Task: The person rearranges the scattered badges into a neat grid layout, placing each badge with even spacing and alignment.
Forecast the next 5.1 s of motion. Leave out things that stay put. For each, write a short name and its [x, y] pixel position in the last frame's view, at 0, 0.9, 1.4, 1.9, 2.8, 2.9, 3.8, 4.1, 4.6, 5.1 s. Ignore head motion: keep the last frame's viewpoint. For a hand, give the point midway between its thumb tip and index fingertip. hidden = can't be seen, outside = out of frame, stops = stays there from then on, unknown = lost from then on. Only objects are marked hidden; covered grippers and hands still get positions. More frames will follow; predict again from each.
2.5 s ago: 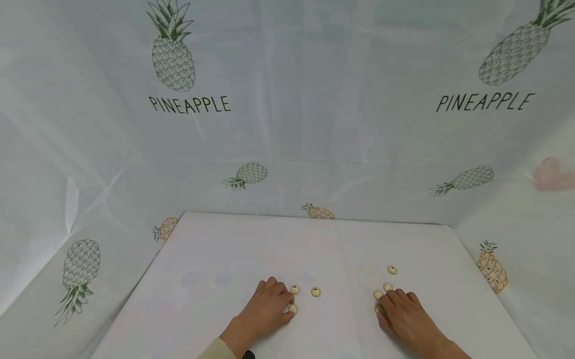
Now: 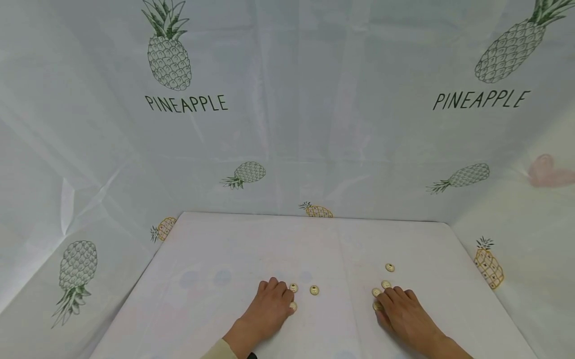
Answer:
small round cream badge: [376, 292] [376, 292] [376, 292] [377, 292] [371, 289] [370, 289] [366, 287] [357, 287] [337, 293] [312, 304]
left hand: [292, 312] [303, 300] [355, 291] [382, 294] [373, 292] [373, 292] [364, 287] [355, 287] [335, 295] [313, 307]

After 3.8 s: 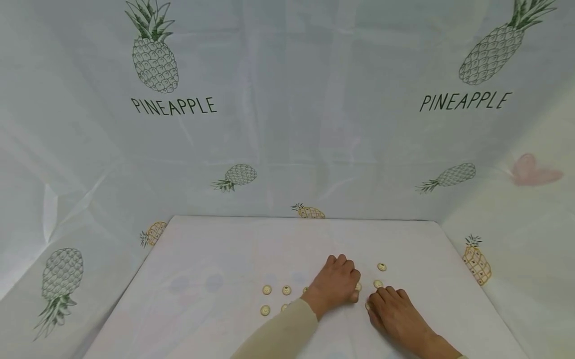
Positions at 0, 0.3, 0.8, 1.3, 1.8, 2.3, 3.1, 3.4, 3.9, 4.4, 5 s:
small round cream badge: [358, 287] [349, 287] [329, 294] [304, 306] stops
left hand: [356, 288] [347, 288] [328, 296] [305, 309] [304, 314] [308, 314] [309, 313] [309, 314] [311, 308] [313, 302] [344, 280]

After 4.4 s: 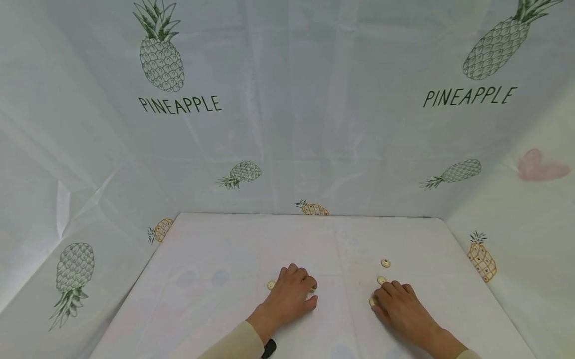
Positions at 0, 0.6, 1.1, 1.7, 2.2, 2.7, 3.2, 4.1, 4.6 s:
small round cream badge: [381, 280] [381, 280] [381, 280] [384, 280] [375, 279] [369, 278] [368, 278] [316, 275] [277, 294]
left hand: [317, 297] [348, 275] [378, 278] [389, 283] [378, 282] [371, 282] [368, 282] [316, 281] [276, 301]

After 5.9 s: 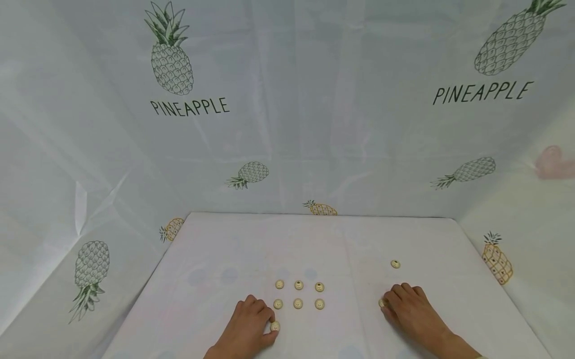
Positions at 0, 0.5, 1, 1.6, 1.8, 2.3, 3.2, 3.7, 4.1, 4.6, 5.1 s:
small round cream badge: [395, 263] [395, 263] [395, 263] [395, 263] [395, 263] [395, 263] [395, 263] [397, 264] [396, 265] [383, 268] [375, 267]
left hand: [276, 336] [277, 335] [276, 324] [292, 285] [305, 275] [332, 266] [376, 265] [398, 267] [401, 273] [387, 274] [378, 270]

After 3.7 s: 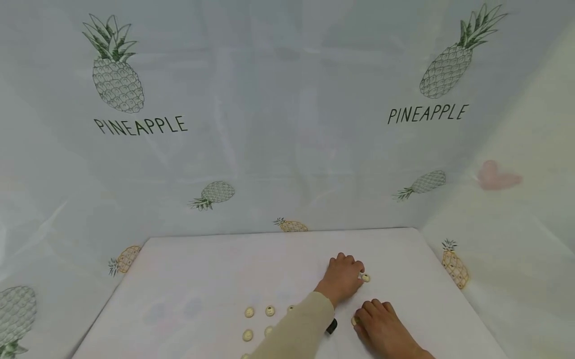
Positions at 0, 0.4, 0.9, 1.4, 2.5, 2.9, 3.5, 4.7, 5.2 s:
small round cream badge: [366, 277] [365, 278] [353, 282] [346, 283] [334, 281] [322, 286] [286, 303] [264, 358] [265, 358]
left hand: [367, 280] [371, 285] [357, 288] [349, 285] [334, 284] [323, 289] [288, 308] outside outside

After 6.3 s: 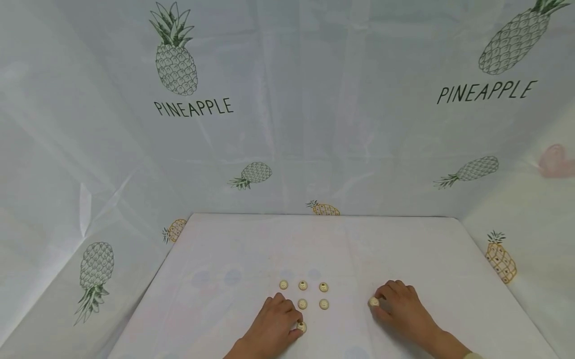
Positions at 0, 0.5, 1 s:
small round cream badge: [374, 301] [336, 322] [328, 325]
right hand: [378, 310] [339, 330] [331, 335]

